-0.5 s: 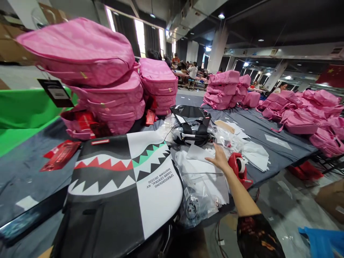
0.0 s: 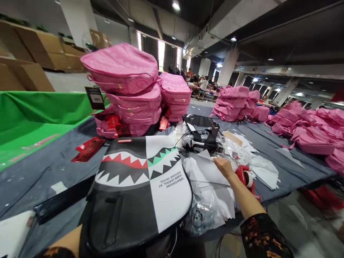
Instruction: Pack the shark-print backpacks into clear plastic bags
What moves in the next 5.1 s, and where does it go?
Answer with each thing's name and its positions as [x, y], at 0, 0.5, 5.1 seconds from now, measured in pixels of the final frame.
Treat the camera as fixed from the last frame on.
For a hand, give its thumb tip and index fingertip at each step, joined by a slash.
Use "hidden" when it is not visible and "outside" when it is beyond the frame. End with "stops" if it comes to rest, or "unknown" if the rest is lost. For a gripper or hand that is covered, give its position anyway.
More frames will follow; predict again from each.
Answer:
right hand: [213, 159]/[213, 161] [197, 182]/[193, 185] unknown

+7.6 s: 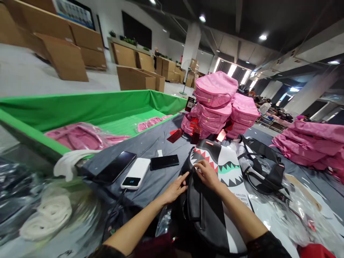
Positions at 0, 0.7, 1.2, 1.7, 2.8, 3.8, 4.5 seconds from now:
black and white shark-print backpack: [216, 195] [213, 189] [207, 181] [217, 179] [210, 180] [216, 179] [213, 182]
left hand: [186, 185]/[190, 172] [186, 176]/[184, 184] [212, 243]/[210, 249] unknown
right hand: [197, 170]/[193, 166] [189, 171]/[186, 174] [187, 162]/[186, 162] [232, 233]/[228, 222] [232, 255]/[236, 239] [227, 241]/outside [186, 251]/[183, 254]

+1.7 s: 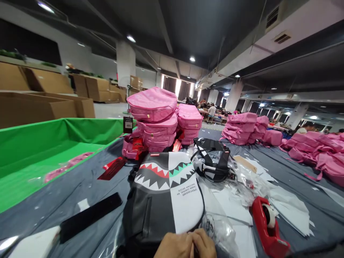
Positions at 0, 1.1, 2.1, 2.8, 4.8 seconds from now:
black and white shark-print backpack: [166, 195] [162, 200] [164, 196] [165, 200] [158, 201]
right hand: [192, 241]/[185, 233] outside/[201, 243] [192, 253]/outside outside [255, 226]/[255, 233]

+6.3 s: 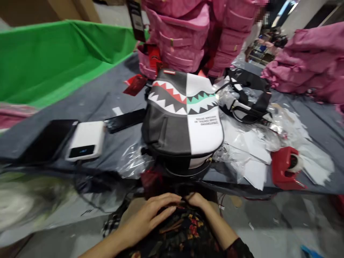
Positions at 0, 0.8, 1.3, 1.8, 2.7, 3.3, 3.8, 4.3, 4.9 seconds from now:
translucent white tissue sheet: hidden [250, 171] [252, 169] [223, 197] [172, 183] [170, 177] [191, 188] [194, 181] [192, 181]
left hand: [172, 206]/[181, 199] [196, 185]/[202, 177] [208, 197]/[214, 199] [235, 191]/[227, 198] [163, 159]/[158, 167] [183, 178]/[184, 177] [179, 177]/[182, 174] [176, 177]/[192, 177] [183, 178]/[188, 175]
right hand: [177, 196]/[176, 193] [252, 161]/[253, 166] [259, 159]/[255, 162] [228, 217]/[224, 209] [202, 178]/[191, 173] [199, 181]/[189, 174] [207, 190]/[210, 190] [208, 162]/[212, 163] [212, 174]/[211, 166]

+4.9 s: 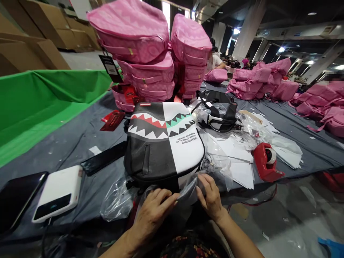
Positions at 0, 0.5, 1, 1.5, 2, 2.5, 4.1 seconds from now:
translucent white tissue sheet: [184, 199] [178, 196] [180, 196] [176, 183] [174, 146] [172, 170] [180, 183]
left hand: [173, 198]/[179, 194] [165, 201]/[169, 197] [167, 202]/[168, 200] [155, 186]/[157, 185] [143, 144]/[148, 146] [141, 171]/[148, 158] [171, 196]/[167, 200]
right hand: [202, 186]/[199, 178] [192, 192]/[191, 185] [194, 188]/[195, 187] [197, 178]/[194, 168] [192, 154]/[194, 149] [196, 170]/[192, 170] [189, 182]/[191, 181]

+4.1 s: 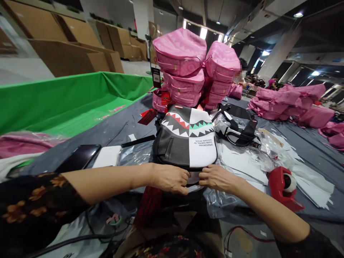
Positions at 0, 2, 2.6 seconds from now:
translucent white tissue sheet: [193, 183] [187, 190] [200, 190]
left hand: [185, 192]/[181, 195] [165, 197]/[175, 201] [194, 192]/[185, 197]
right hand: [201, 185]/[203, 185] [204, 188]/[200, 190] [210, 190]/[211, 189]

